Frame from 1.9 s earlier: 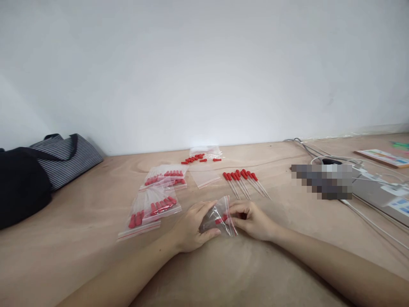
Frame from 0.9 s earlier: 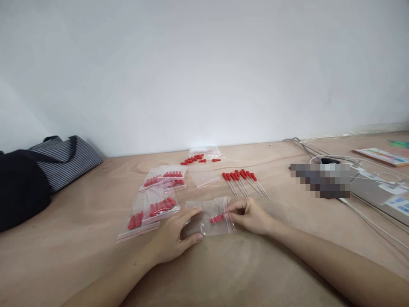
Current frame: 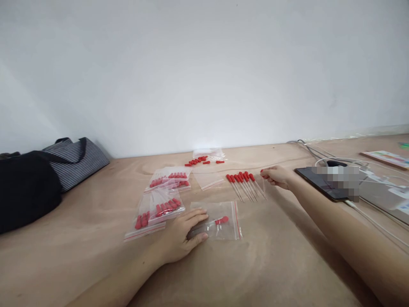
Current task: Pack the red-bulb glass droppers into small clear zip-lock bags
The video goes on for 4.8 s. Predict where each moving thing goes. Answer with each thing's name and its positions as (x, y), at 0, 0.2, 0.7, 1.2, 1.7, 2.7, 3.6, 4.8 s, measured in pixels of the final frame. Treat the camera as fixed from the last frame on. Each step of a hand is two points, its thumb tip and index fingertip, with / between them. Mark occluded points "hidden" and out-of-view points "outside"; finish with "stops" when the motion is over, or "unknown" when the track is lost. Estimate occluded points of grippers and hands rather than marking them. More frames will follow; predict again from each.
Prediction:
red-bulb glass dropper: (263, 182) (257, 189) (253, 199) (233, 223) (215, 227) stops
red-bulb glass dropper: (257, 185) (257, 185) (257, 185) (257, 185) (257, 185) (264, 181) (249, 195) (213, 216)
right hand: (258, 175)/(261, 175) (259, 179)/(261, 176) (256, 187)/(257, 184) (236, 227)/(238, 224) (227, 228)/(226, 226) (265, 185)/(263, 173) (251, 188)/(250, 189) (222, 212)/(224, 215)

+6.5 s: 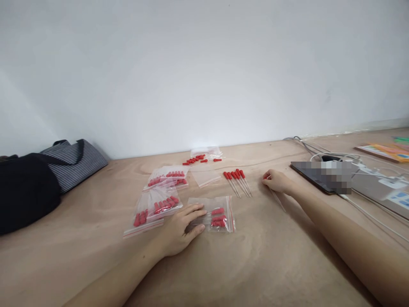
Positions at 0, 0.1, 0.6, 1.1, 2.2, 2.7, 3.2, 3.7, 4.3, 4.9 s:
red-bulb glass dropper: (273, 191) (271, 193) (244, 196) (222, 201) (209, 208) stops
red-bulb glass dropper: (245, 182) (245, 182) (245, 182) (245, 182) (245, 182) (246, 181) (264, 175) (244, 198) (249, 199) (234, 212)
right hand: (264, 181)/(262, 179) (265, 178)/(261, 176) (251, 180)/(250, 179) (233, 196)/(238, 195) (228, 201)/(227, 203) (246, 186)/(248, 178) (253, 174)/(252, 177) (238, 203)/(240, 198) (251, 178)/(252, 192) (233, 208)/(241, 209)

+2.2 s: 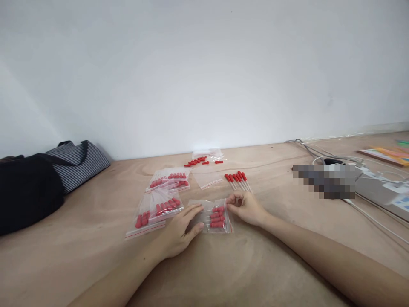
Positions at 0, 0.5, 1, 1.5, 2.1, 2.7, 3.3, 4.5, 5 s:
red-bulb glass dropper: (247, 183) (247, 183) (266, 177) (246, 201) (251, 202) (236, 214) (227, 219) (212, 226) (211, 227)
right hand: (230, 204)/(229, 205) (248, 188)/(250, 180) (255, 177)/(254, 180) (240, 205)/(242, 200) (253, 181)/(254, 194) (235, 210)/(243, 211) (239, 217)/(240, 214) (226, 228)/(226, 228) (226, 229)/(228, 228)

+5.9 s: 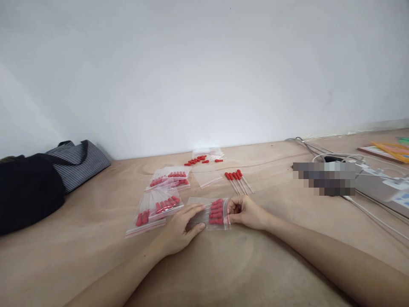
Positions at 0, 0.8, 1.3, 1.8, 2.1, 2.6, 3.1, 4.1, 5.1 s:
clear zip-lock bag: (209, 214) (219, 202) (216, 200) (215, 200) (216, 200) (215, 200) (215, 200) (216, 198) (177, 189)
left hand: (202, 224)/(206, 209) (214, 225)/(219, 219) (204, 218)/(209, 220) (206, 216)/(209, 218) (209, 216)/(213, 217) (211, 215)/(213, 217) (204, 215)/(211, 216) (203, 216)/(211, 213) (181, 190)/(177, 183)
right hand: (223, 221)/(231, 216) (237, 219)/(234, 214) (235, 217)/(235, 218) (229, 216)/(231, 217) (228, 216)/(231, 218) (221, 217)/(225, 219) (223, 215)/(224, 215) (231, 211)/(228, 210) (227, 220)/(221, 219)

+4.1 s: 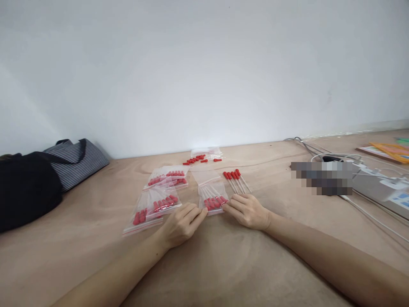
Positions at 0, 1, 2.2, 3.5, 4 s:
clear zip-lock bag: (213, 197) (175, 188) (169, 196) stops
clear zip-lock bag: (206, 176) (206, 176) (206, 178) (212, 219) (209, 217)
left hand: (201, 215)/(208, 212) (179, 189)/(175, 182) (203, 189)/(204, 182) (227, 240)/(226, 208) (225, 236)/(220, 206)
right hand: (228, 210)/(226, 209) (224, 219)/(219, 218) (227, 214)/(223, 213) (241, 216)/(234, 217) (240, 238)/(227, 226)

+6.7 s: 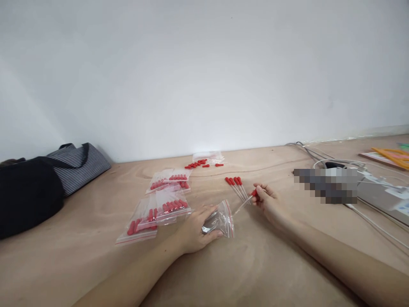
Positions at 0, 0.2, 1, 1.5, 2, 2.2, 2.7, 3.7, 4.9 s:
red-bulb glass dropper: (246, 202) (236, 206) (217, 224) (217, 220) stops
red-bulb glass dropper: (243, 188) (243, 188) (243, 188) (243, 188) (243, 188) (249, 188) (247, 208) (228, 217) (219, 223)
red-bulb glass dropper: (240, 188) (240, 188) (240, 188) (240, 188) (240, 188) (240, 188) (240, 188) (240, 188) (259, 191)
right hand: (257, 185)/(255, 186) (247, 194)/(247, 196) (230, 222)/(220, 222) (237, 194)/(235, 196) (235, 178)/(240, 180) (245, 174)/(249, 178) (258, 192)/(258, 196) (238, 215)/(236, 212) (254, 180)/(252, 179)

